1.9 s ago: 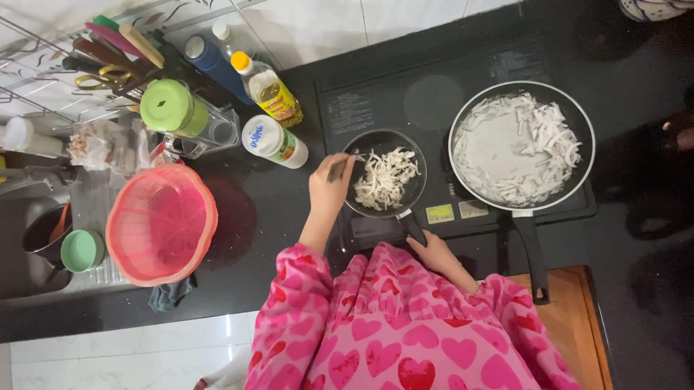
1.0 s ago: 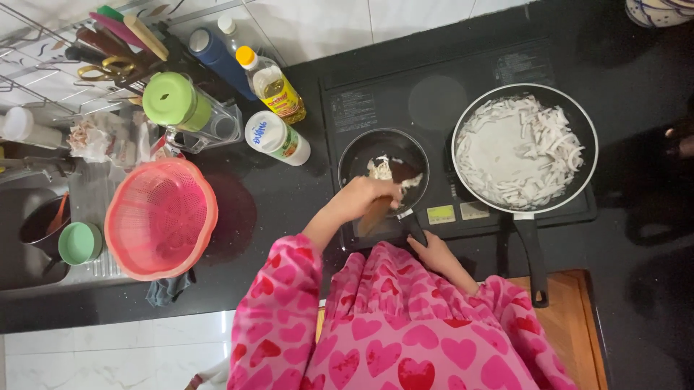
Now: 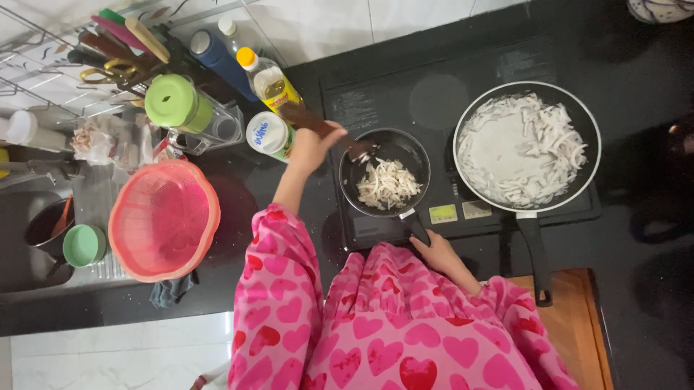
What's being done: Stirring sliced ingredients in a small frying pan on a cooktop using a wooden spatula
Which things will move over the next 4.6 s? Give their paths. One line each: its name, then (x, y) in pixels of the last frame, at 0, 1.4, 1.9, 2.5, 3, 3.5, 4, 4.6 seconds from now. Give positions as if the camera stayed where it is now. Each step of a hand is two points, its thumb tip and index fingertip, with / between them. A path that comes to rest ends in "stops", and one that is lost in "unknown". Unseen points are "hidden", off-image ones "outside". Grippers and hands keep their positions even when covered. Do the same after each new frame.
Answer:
wooden spatula: (327, 131) (336, 213) (316, 212) (347, 206) (347, 187) (347, 186) (353, 169) (379, 136)
left hand: (353, 127)/(338, 137) (324, 211)/(332, 210) (324, 207)/(322, 201) (360, 199)/(356, 195) (351, 173)/(349, 153) (349, 175)/(354, 168) (362, 160)/(366, 151) (395, 126)/(388, 136)

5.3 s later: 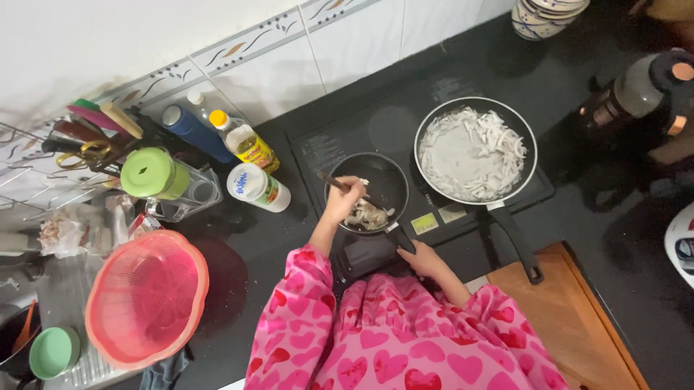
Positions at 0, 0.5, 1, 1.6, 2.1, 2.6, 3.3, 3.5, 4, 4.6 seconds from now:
wooden spatula: (351, 192) (333, 170) (357, 147) (318, 168) (297, 229) (300, 210) (327, 175) (318, 179) (322, 168) (360, 187)
left hand: (364, 184)/(361, 196) (343, 157)/(346, 178) (364, 142)/(365, 158) (315, 156)/(331, 174) (271, 225)/(290, 228) (270, 213)/(291, 213) (325, 167)/(340, 180) (318, 171)/(333, 178) (325, 160)/(339, 163) (363, 178)/(373, 194)
right hand: (400, 251)/(406, 249) (397, 249)/(409, 245) (397, 252)/(400, 260) (394, 255)/(397, 261) (397, 260)/(401, 267) (398, 255)/(403, 263) (398, 256)/(402, 264) (397, 256)/(402, 263) (394, 255)/(402, 264) (396, 257)/(405, 270)

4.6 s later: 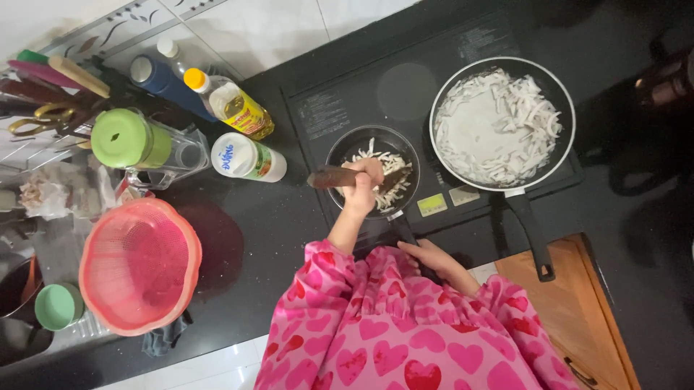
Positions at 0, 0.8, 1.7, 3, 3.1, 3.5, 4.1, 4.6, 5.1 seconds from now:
wooden spatula: (363, 178) (335, 166) (321, 149) (342, 199) (360, 196) (374, 178) (368, 188) (361, 185) (336, 188)
left hand: (367, 169)/(378, 185) (333, 157)/(346, 170) (323, 136)/(334, 154) (337, 189)/(349, 203) (364, 181)/(372, 200) (384, 168)/(388, 184) (375, 181)/(382, 195) (362, 180)/(373, 189) (335, 173)/(347, 192)

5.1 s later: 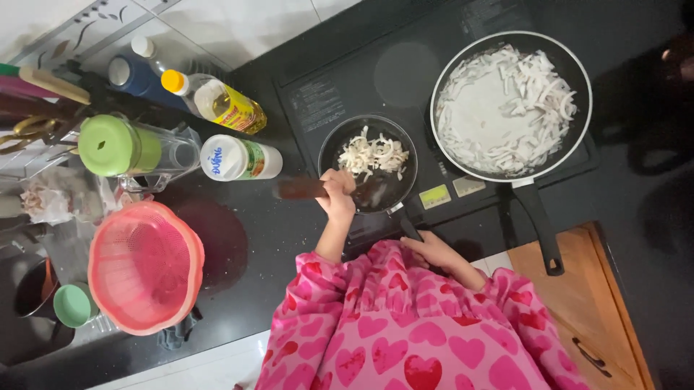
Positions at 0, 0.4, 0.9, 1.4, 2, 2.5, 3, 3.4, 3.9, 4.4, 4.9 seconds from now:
wooden spatula: (331, 190) (366, 157) (306, 156) (316, 168) (328, 154) (341, 171) (327, 170) (350, 135) (376, 137) (359, 135) (348, 147)
left hand: (328, 176)/(343, 193) (364, 146)/(376, 161) (296, 141)/(315, 157) (319, 150)/(327, 169) (334, 142)/(343, 156) (341, 160)/(354, 175) (334, 163)/(347, 173) (360, 123)/(364, 146) (399, 132)/(390, 137) (370, 125)/(357, 142) (367, 137)/(359, 144)

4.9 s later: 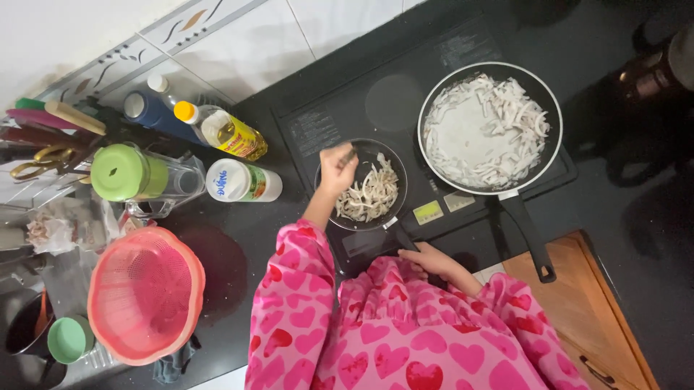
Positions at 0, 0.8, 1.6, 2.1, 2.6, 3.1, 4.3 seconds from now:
wooden spatula: (343, 165) (303, 193) (286, 218) (319, 202) (316, 194) (318, 180) (338, 196)
left hand: (360, 155)/(352, 162) (296, 179)/(306, 193) (248, 225)/(275, 221) (303, 200)/(327, 201) (321, 177)/(331, 192) (315, 172)/(328, 180) (342, 187)/(348, 202)

